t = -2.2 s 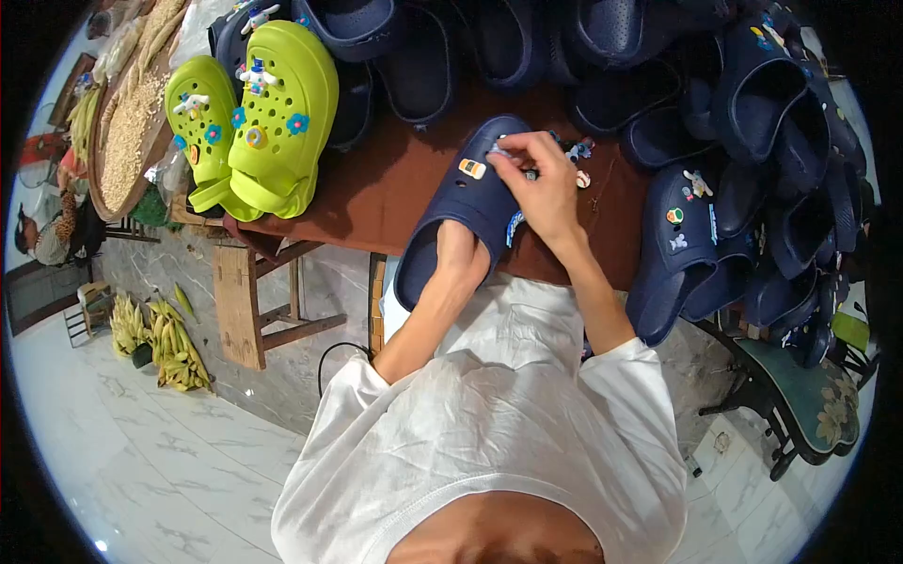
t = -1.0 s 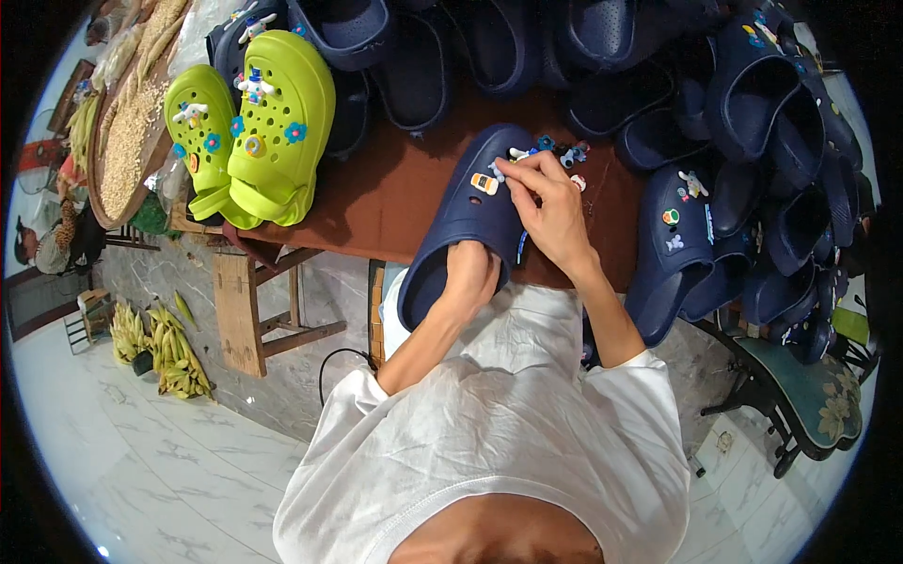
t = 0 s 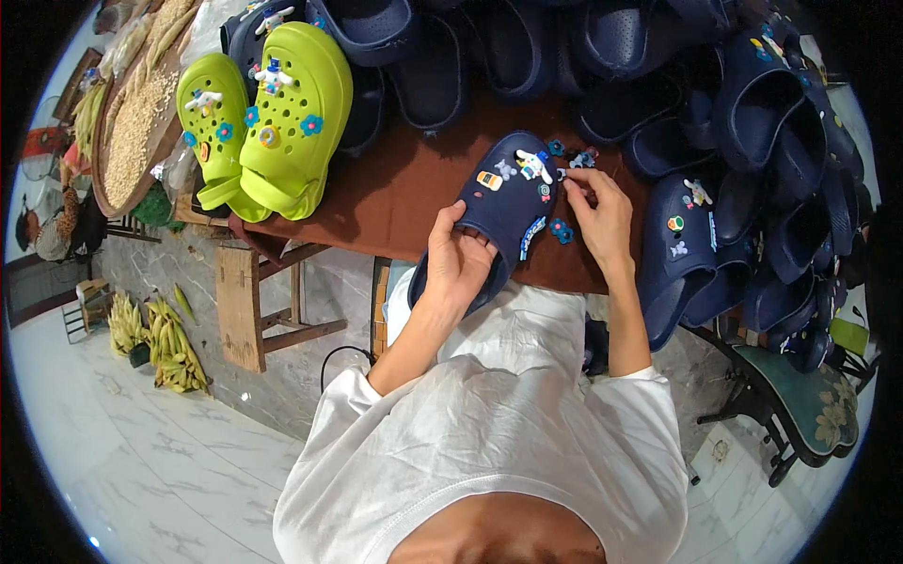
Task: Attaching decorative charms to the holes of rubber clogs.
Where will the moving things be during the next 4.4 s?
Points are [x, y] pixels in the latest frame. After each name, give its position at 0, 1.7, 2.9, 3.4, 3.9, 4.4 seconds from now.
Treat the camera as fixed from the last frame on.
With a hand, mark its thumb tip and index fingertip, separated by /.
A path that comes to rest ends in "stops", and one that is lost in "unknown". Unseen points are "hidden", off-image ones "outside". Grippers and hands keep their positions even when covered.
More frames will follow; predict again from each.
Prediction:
navy clog with blue lettering charm: [494, 214] [490, 219] [484, 212] [448, 178] [189, 53] [225, 11]
left hand: [458, 199]/[480, 193] [477, 203]/[483, 200] [517, 255]/[512, 220] [407, 260]/[411, 210] [194, 50]/[195, 33] outside
right hand: [572, 183]/[572, 175] [582, 207]/[573, 192] [543, 220]/[543, 205] [583, 199]/[581, 184] [562, 207]/[557, 202] [562, 217]/[558, 211]

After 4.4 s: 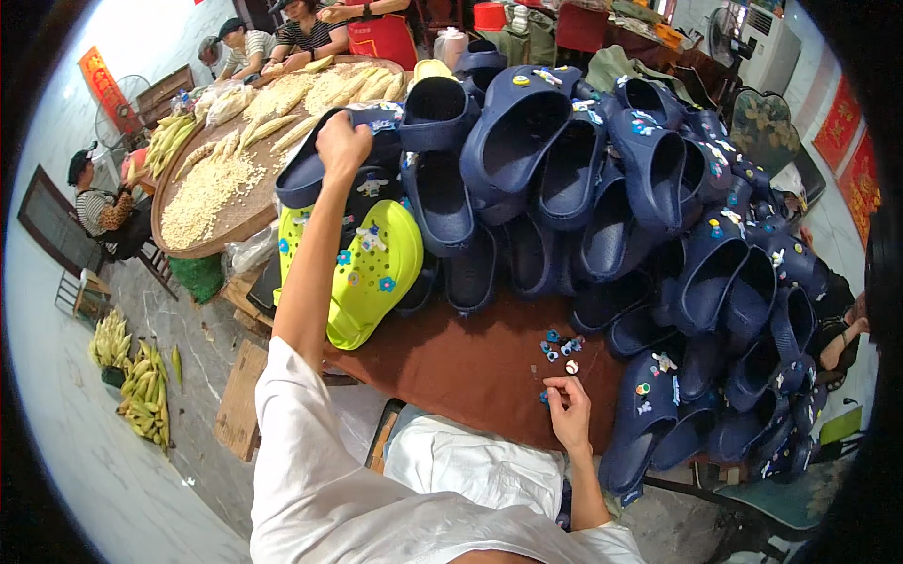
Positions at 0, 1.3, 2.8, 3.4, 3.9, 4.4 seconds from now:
navy clog with blue lettering charm: [339, 152] [372, 166] stops
navy clog with flower and yellow ring charms: [515, 130] [521, 128] [482, 377] [476, 381] [489, 381] [490, 383]
blue flower charm: hidden hidden hidden [559, 394] [546, 361] [534, 350]
left hand: [362, 125]/[351, 126] [486, 206]/[505, 184] [437, 473]/[446, 459] [471, 384]/[478, 377] [494, 366]/[501, 357] [496, 368]/[504, 362]
right hand: [551, 388]/[548, 383] [557, 393]/[553, 388] [561, 396]/[559, 389] [550, 407]/[559, 395] [542, 375]/[546, 365] [534, 364]/[535, 353]

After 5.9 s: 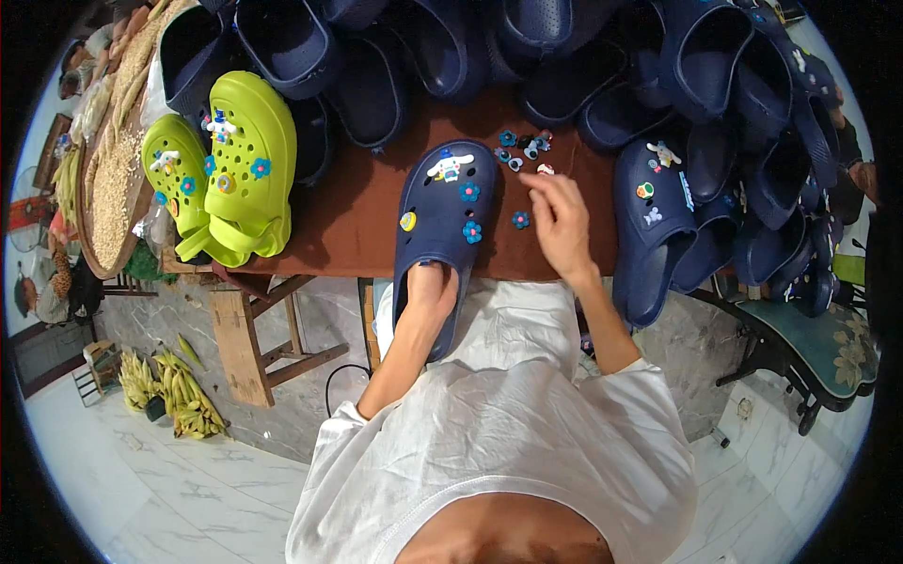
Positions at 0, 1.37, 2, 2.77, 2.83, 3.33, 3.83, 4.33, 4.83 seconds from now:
lavender heart charm: [515, 164] [498, 179] [506, 190] [478, 175] [478, 173] [474, 181] stops
right hand: [535, 194]/[526, 178] [509, 180]/[506, 169] [512, 188]/[527, 170] [489, 184]/[502, 172] [488, 183]/[501, 172] [549, 165]/[554, 158] [543, 163]/[549, 155] [556, 152]/[554, 140] [553, 152]/[554, 146]

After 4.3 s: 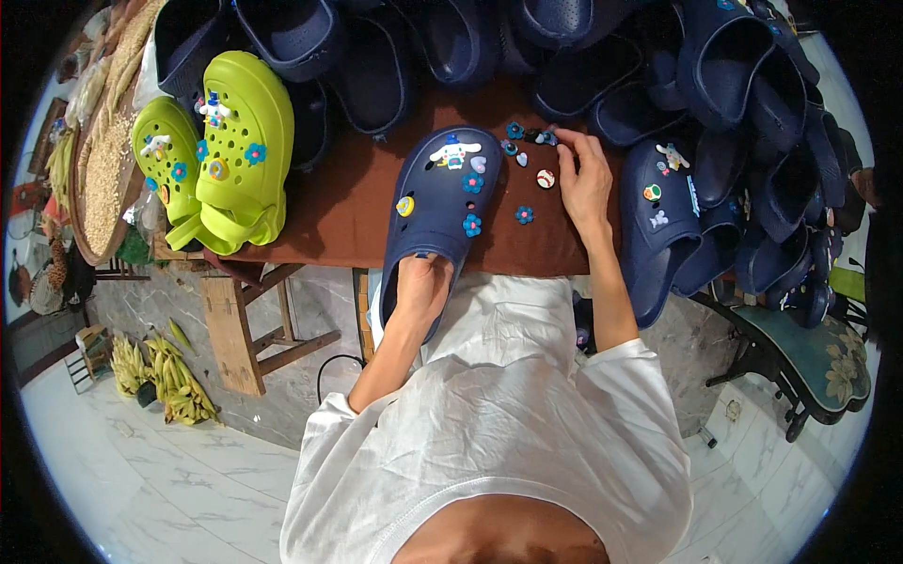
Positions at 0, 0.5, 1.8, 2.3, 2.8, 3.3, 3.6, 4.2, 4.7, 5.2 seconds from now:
small round pink and white charm: [552, 131] [555, 137] [484, 210] [479, 224] stops
red charm: hidden hidden [554, 130] [554, 130] [556, 133] [535, 142] [490, 189] [488, 182] [490, 189] [478, 186]
left hand: [439, 238]/[440, 215] [436, 251]/[460, 224] [429, 233]/[447, 209] [420, 232]/[437, 205] [435, 245]/[438, 221] [450, 248]/[451, 226] [467, 252]/[465, 228] [476, 260]/[474, 239] [472, 271]/[466, 245] [454, 267]/[454, 233]
right hand: [563, 147]/[561, 135] [559, 147]/[561, 141] [493, 209]/[495, 203] [561, 152]/[557, 135] [556, 144]/[563, 129] [547, 152]/[547, 143] [501, 186]/[492, 175] [498, 181]/[499, 171] [499, 188]/[508, 180] [485, 189]/[497, 180]

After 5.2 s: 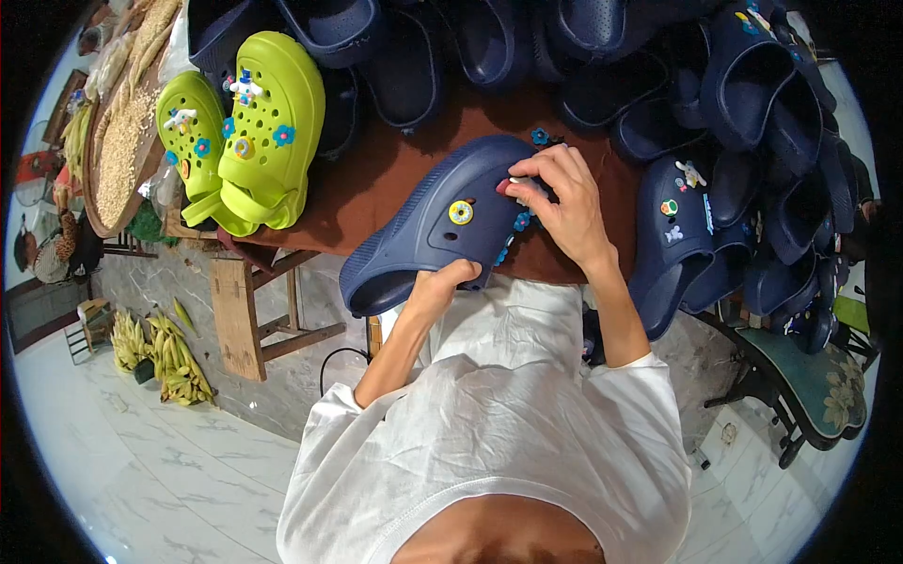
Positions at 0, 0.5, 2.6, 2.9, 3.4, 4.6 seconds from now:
red charm: [504, 186] [507, 195] [521, 208] [517, 193] [512, 190] [520, 177]
left hand: [472, 265]/[474, 232] [466, 270]/[474, 226] [479, 284]/[485, 253] [474, 270]/[479, 230] [471, 266]/[481, 230] [396, 222]/[418, 203]
right hand: [510, 190]/[521, 181] [510, 201]/[526, 189] [517, 212]/[528, 151] [511, 207]/[525, 145] [520, 202]/[522, 181] [566, 151]/[573, 143]

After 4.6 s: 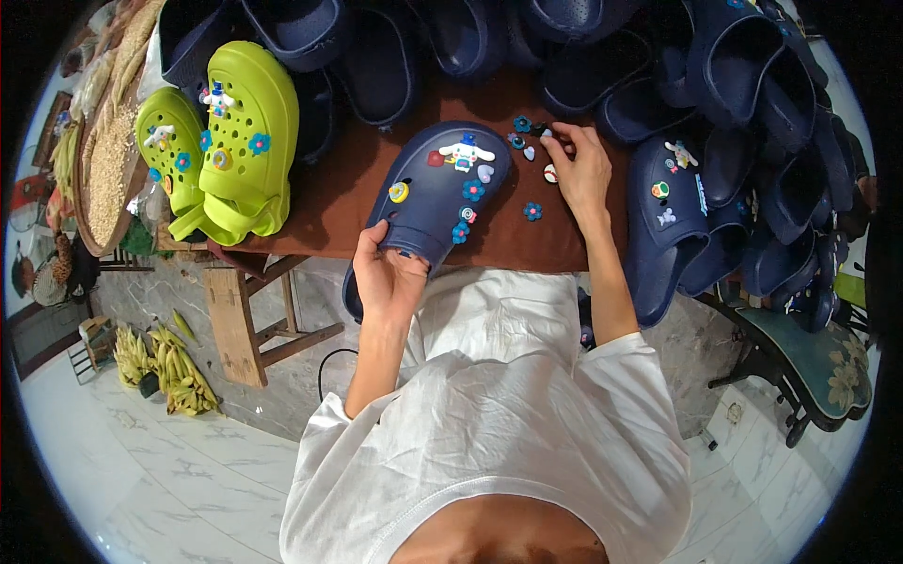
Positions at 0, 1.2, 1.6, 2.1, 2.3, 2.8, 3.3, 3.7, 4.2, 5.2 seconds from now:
navy clog with flower and yellow ring charms: [425, 214] [438, 212] [436, 210] [438, 212] [439, 213] [432, 207] [433, 203] [431, 201] [423, 203] [436, 87]
light blue round charm: [546, 134] [452, 219] [456, 222] [461, 229] [461, 228] [446, 213] [447, 207] [438, 203] stops
left hand: [379, 222]/[401, 201] [456, 224]/[452, 203] [462, 223]/[446, 198] [468, 232]/[452, 207] [467, 233]/[453, 210] [450, 212]/[435, 190] [444, 210]/[439, 190] [436, 206]/[438, 189] [453, 224]/[449, 197] [396, 201]/[411, 157]
right hand: [550, 138]/[557, 129] [470, 232]/[461, 211] [493, 224]/[482, 205] [483, 236]/[476, 224] [482, 238]/[475, 226] [494, 212]/[492, 193] [467, 194]/[465, 171] [465, 190]/[460, 169] [470, 193]/[470, 164] [443, 257]/[456, 192]

